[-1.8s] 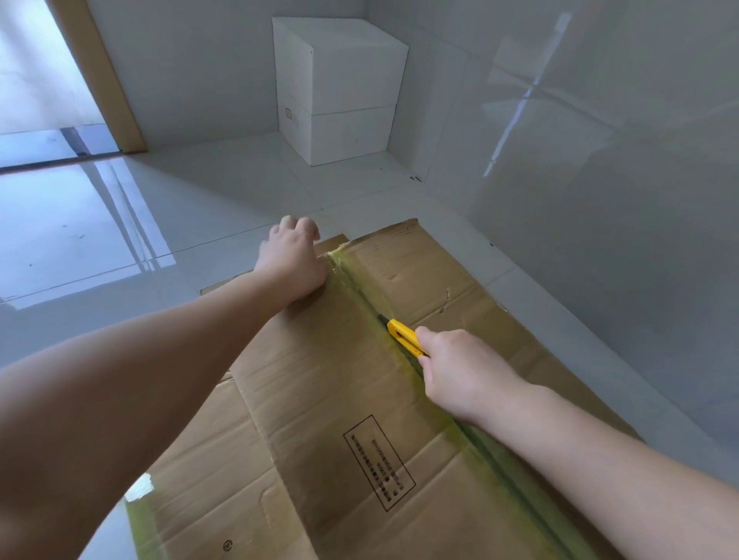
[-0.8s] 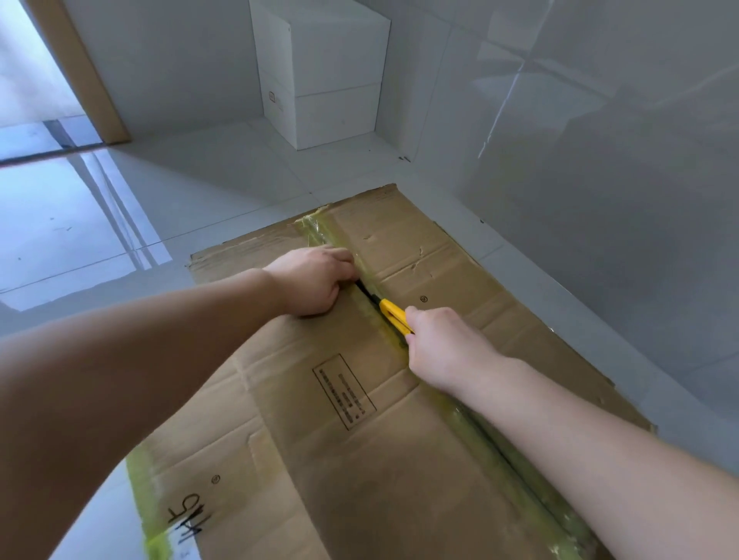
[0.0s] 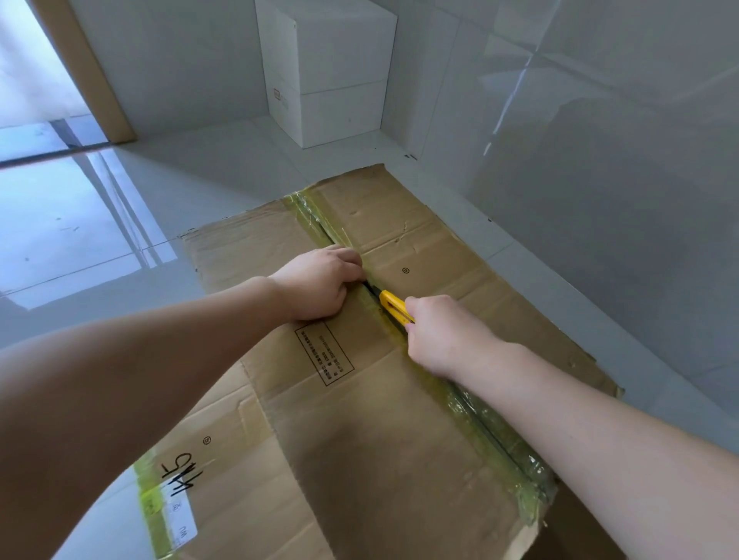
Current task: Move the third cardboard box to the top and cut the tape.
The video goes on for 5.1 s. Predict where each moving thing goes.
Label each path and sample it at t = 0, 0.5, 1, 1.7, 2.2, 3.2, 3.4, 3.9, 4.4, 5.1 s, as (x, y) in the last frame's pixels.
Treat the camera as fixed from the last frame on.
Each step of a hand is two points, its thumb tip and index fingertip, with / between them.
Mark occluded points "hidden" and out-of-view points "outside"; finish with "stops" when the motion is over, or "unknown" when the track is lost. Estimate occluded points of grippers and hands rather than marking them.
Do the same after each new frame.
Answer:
large cardboard box with yellow tape: (364, 341) (372, 354) (381, 367) (399, 391) (409, 398) (457, 439) (471, 445) (518, 488) stops
yellow utility knife: (398, 308) (439, 357) (453, 374) (505, 434) (562, 495) (624, 550) outside outside outside outside
left hand: (338, 280)/(368, 277) (358, 298)/(376, 299) (371, 312)/(396, 318) (415, 364)/(427, 365) (417, 370)/(429, 374) (480, 437)/(487, 448) (490, 443)/(490, 453) (525, 435)/(542, 445) (698, 503)/(630, 503) (673, 435)/(624, 466)
right hand: (414, 326)/(416, 327) (455, 367)/(454, 368) (463, 379)/(459, 379) (509, 434)/(506, 435) (552, 489)/(556, 496) (616, 548)/(625, 557) outside outside (699, 512)/(698, 512) (676, 495)/(634, 420)

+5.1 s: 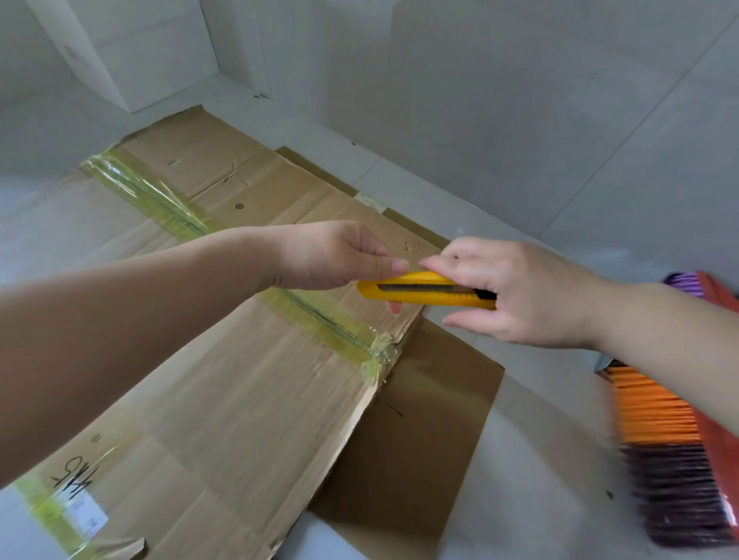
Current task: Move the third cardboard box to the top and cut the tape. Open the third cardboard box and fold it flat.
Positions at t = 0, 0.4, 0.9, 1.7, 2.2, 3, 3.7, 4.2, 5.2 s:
large cardboard box with yellow tape: (225, 341) (225, 341) (225, 341) (225, 341) (225, 341) (260, 322) (257, 335) (246, 338) (236, 284)
yellow utility knife: (430, 290) (528, 237) (540, 261) (529, 274) stops
left hand: (423, 265)/(405, 305) (481, 209)/(478, 212) (502, 263)/(500, 258) (478, 222)/(487, 227) (244, 272)/(284, 285) (247, 268)/(259, 284) (96, 333)/(65, 353) (120, 470)/(125, 410) (230, 284)/(223, 292)
right hand: (445, 313)/(416, 268) (523, 255)/(525, 239) (544, 281)/(544, 283) (489, 210)/(498, 202) (309, 249)/(307, 239) (298, 316)/(311, 276) (228, 301)/(241, 275) (250, 308)/(245, 310) (354, 146)/(332, 112)

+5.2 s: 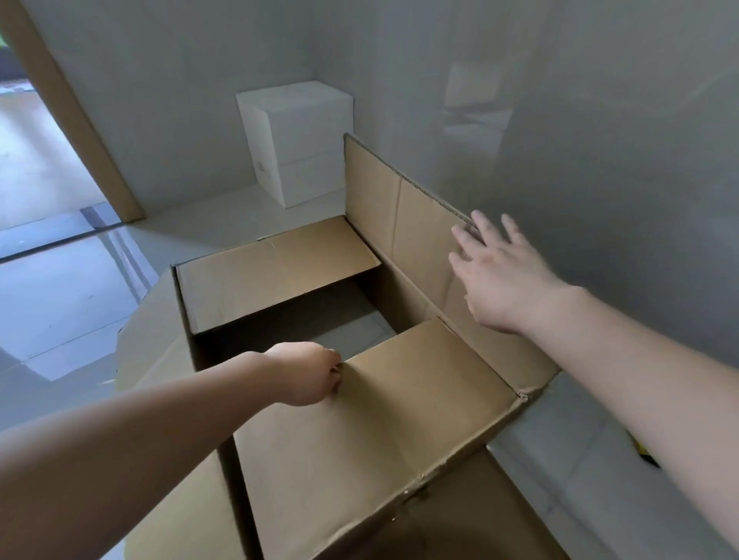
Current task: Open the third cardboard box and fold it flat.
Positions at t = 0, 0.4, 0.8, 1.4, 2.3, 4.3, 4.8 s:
large cardboard box with yellow tape: (329, 358) (342, 357) (334, 365) (297, 338) (296, 343) (342, 341) (336, 321)
left hand: (340, 369)/(331, 373) (340, 371)/(332, 372) (313, 338)/(296, 347) (216, 236)/(215, 200) (239, 280)/(234, 251) unknown
right hand: (469, 280)/(454, 249) (469, 338)/(495, 295) (432, 333)/(451, 299) (316, 291)/(331, 269) (287, 353)/(315, 358) (587, 305)/(599, 306) (594, 277)/(604, 269)

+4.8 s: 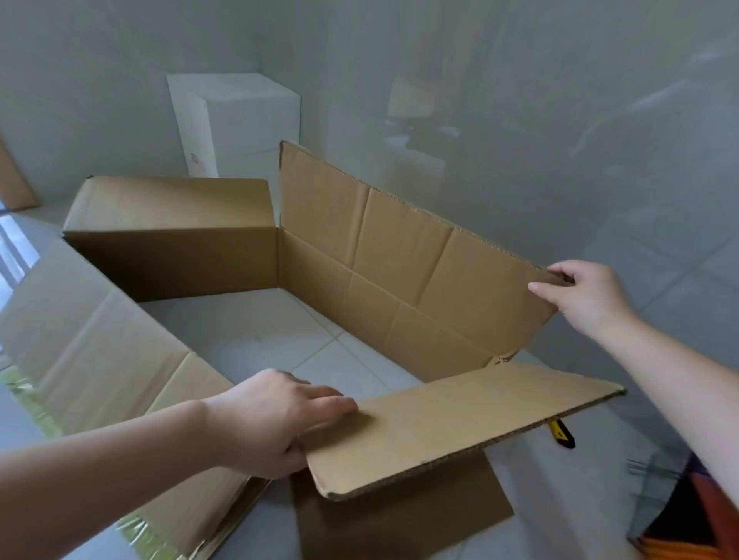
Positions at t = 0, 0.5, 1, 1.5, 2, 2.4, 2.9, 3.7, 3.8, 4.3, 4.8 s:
large cardboard box with yellow tape: (289, 329) (292, 324) (319, 320) (297, 325) (285, 324) (293, 311) (305, 333) (299, 340) (298, 349) (335, 345) (322, 331)
left hand: (323, 444)/(366, 405) (346, 375)/(341, 357) (367, 283)/(350, 255) (324, 284)/(311, 227) (232, 390)/(250, 336) (217, 374)/(244, 323) (301, 256)/(299, 222) (286, 239)/(301, 228) (287, 244)/(303, 229) (290, 235)/(296, 218) (275, 220)/(243, 203)
right hand: (528, 287)/(536, 280) (492, 267)/(485, 265) (485, 280)/(498, 288) (407, 278)/(442, 274) (406, 271)/(446, 264) (401, 283)/(431, 276) (406, 297)/(446, 284) (330, 311)/(365, 317) (351, 316)/(391, 328) (427, 322)/(433, 316) (414, 293)/(424, 283)

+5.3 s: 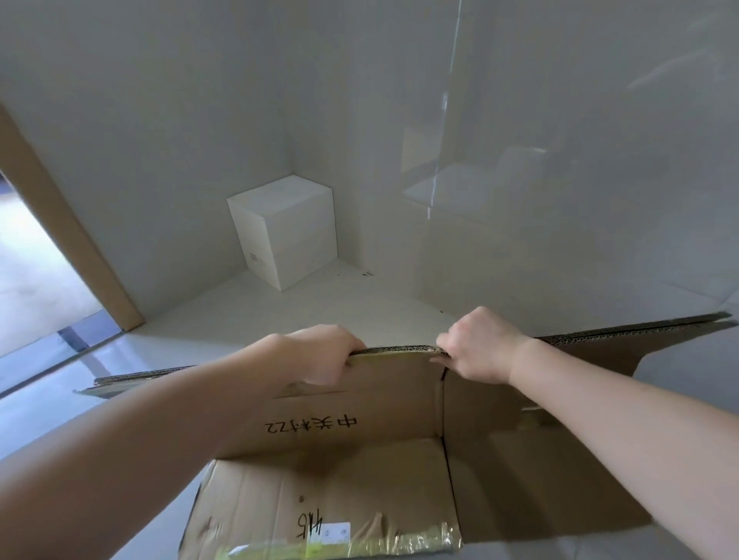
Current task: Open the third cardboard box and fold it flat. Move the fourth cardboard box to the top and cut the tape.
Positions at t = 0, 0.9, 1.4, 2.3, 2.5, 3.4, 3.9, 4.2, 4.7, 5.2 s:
large cardboard box with yellow tape: (404, 416) (359, 386) (359, 461) (372, 432) (376, 417) (401, 405) (394, 418) (294, 517) stops
left hand: (348, 363)/(367, 364) (289, 368)/(302, 369) (251, 461)/(269, 448) (356, 403)/(344, 382) (371, 371)/(361, 354) (372, 372)/(363, 355) (358, 450)/(352, 422) (350, 458)/(347, 436) outside outside
right hand: (426, 350)/(450, 345) (365, 415)/(367, 417) (332, 487)/(357, 489) (431, 451)/(454, 430) (430, 449)/(455, 439) (442, 410)/(461, 393) (383, 542)/(400, 505) (377, 538)/(391, 516) (238, 545)/(238, 533) (244, 551)/(244, 536)

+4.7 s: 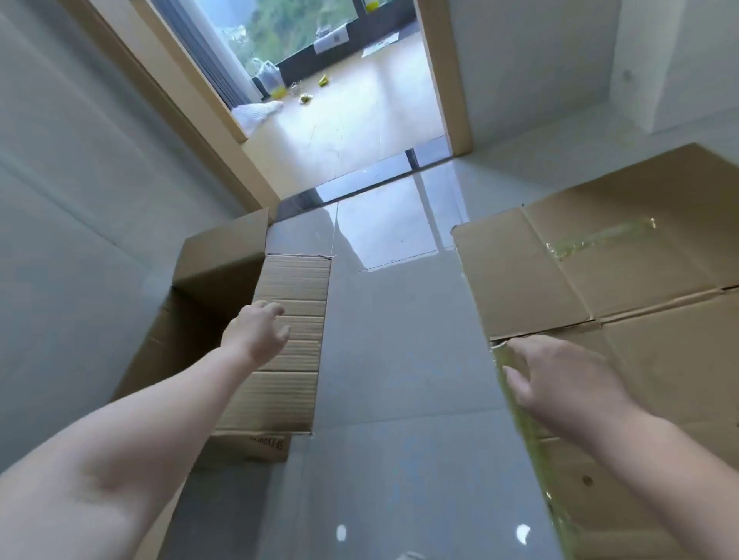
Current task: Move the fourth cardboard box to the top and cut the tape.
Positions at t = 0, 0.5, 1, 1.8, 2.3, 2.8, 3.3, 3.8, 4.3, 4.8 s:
smaller cardboard box with white labels: (214, 341) (223, 336) (294, 288) outside outside hidden hidden hidden (710, 409) (677, 380)
left hand: (288, 326)/(279, 309) (271, 361)/(248, 357) (347, 287)/(329, 282) outside outside unknown
right hand: (500, 356)/(503, 348) (504, 365)/(507, 356) (553, 363)/(557, 362) outside outside unknown

